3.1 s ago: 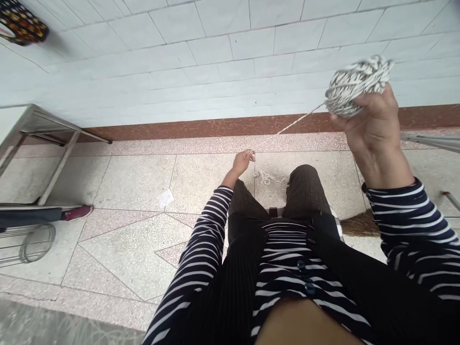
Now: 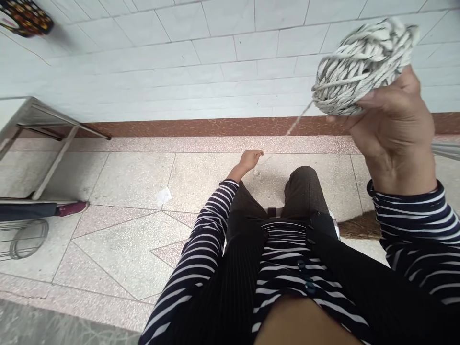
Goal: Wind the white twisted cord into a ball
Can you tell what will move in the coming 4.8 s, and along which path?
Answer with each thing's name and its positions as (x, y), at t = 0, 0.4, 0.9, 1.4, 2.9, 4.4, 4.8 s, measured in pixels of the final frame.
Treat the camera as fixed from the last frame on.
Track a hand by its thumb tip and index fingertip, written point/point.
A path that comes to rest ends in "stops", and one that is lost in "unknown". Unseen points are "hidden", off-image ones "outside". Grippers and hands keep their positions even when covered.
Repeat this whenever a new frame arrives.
ball of white twisted cord: (363, 67) (319, 88) (303, 121) (285, 163) (307, 157) (311, 120) (341, 111)
left hand: (260, 153)/(264, 156) (295, 131)/(296, 137) (278, 158)/(278, 167) (276, 150)/(274, 160) (276, 164)/(278, 167) (280, 164)/(280, 169) (239, 134)/(241, 130)
right hand: (348, 99)/(383, 28) (309, 109)/(325, 66) (294, 137)/(305, 110) (288, 172)/(280, 153) (308, 171)/(302, 141) (306, 139)/(318, 101) (335, 119)/(349, 102)

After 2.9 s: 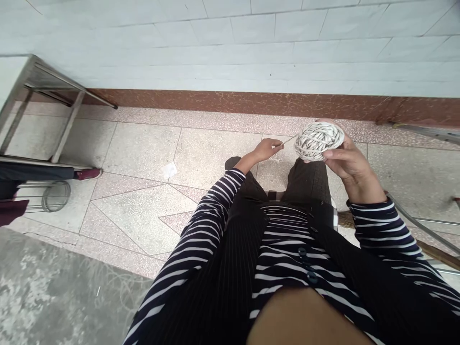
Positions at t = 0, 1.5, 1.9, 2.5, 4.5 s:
ball of white twisted cord: (318, 141) (333, 92) (373, 84) (399, 53) (442, 6)
left hand: (282, 147)/(284, 150) (287, 147)/(286, 153) (247, 109)/(249, 106) (280, 126)/(279, 138) (216, 94)/(218, 96)
right hand: (316, 156)/(316, 122) (322, 117)/(346, 67) (363, 94)/(386, 72) (381, 75)/(425, 23) (383, 50)/outside

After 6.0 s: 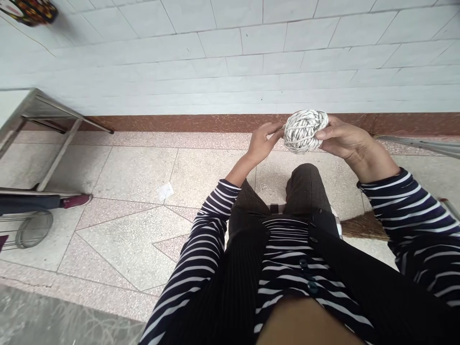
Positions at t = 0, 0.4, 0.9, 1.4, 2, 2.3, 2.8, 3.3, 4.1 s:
ball of white twisted cord: (305, 130) (320, 118) (379, 73) (370, 57) (304, 108) (315, 106) (387, 87) (396, 111) (375, 81)
left hand: (288, 129)/(290, 128) (280, 136)/(282, 144) (261, 151)/(264, 156) (258, 163)/(260, 164) (282, 136)/(281, 148) (271, 159)/(274, 165) (248, 166)/(249, 170) (245, 96)/(251, 103) (270, 119)/(276, 121)
right hand: (308, 139)/(301, 123) (323, 124)/(313, 97) (389, 80)/outside (357, 76)/(356, 47) (300, 115)/(302, 96) (313, 110)/(316, 92) (381, 101)/(407, 40) (391, 127)/(421, 75) (376, 95)/(380, 41)

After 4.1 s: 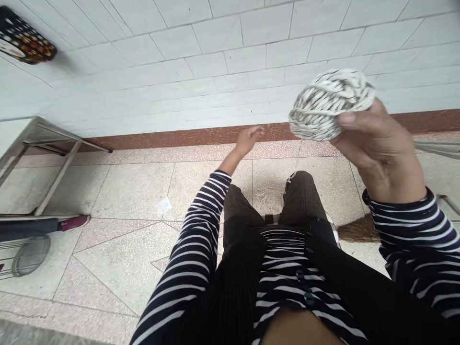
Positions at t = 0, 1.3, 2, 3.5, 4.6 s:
ball of white twisted cord: (331, 103) (296, 141) (292, 155) (311, 161) (316, 165)
left hand: (258, 131)/(264, 133) (274, 184)/(277, 191) (282, 196)/(284, 205) (270, 179)/(274, 181) (283, 182)/(282, 172)
right hand: (330, 118)/(332, 67) (289, 147)/(300, 133) (282, 160)/(296, 148) (322, 168)/(322, 137) (325, 175)/(323, 147)

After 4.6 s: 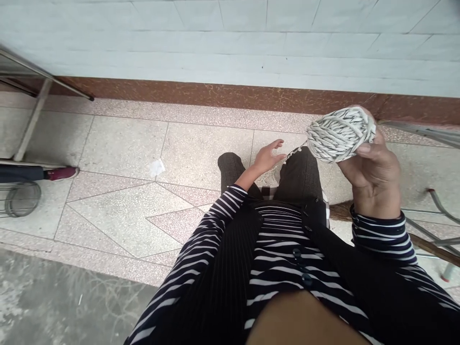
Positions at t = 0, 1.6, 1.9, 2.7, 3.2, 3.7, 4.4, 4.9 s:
ball of white twisted cord: (341, 134) (355, 124) (374, 110) hidden hidden (309, 124) (320, 135) (319, 138)
left hand: (286, 157)/(287, 146) (282, 133)/(288, 128) (290, 153)/(291, 152) (252, 152)/(252, 158) (240, 78)/(244, 85) (293, 145)/(293, 152) (275, 173)/(278, 177) (267, 168)/(272, 169)
right hand: (351, 147)/(355, 112) (365, 144)/(368, 89) (384, 123)/(403, 66) unknown

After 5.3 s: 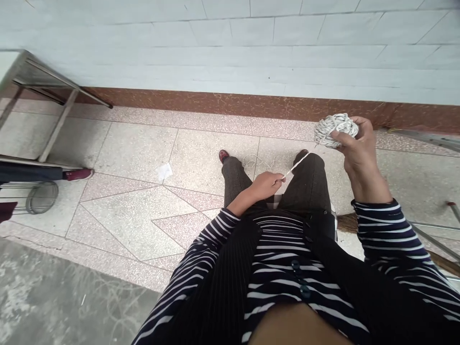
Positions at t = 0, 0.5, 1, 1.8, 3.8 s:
ball of white twisted cord: (336, 130) (336, 133) (340, 132) (330, 125) (340, 109)
left hand: (279, 181)/(285, 184) (284, 188)/(290, 192) (276, 179)/(274, 188) (270, 179)/(271, 185) (283, 154)/(284, 142)
right hand: (330, 136)/(351, 122) (328, 140)/(350, 124) (337, 141)/(354, 120) (327, 128)/(337, 116) (351, 122)/(347, 74)

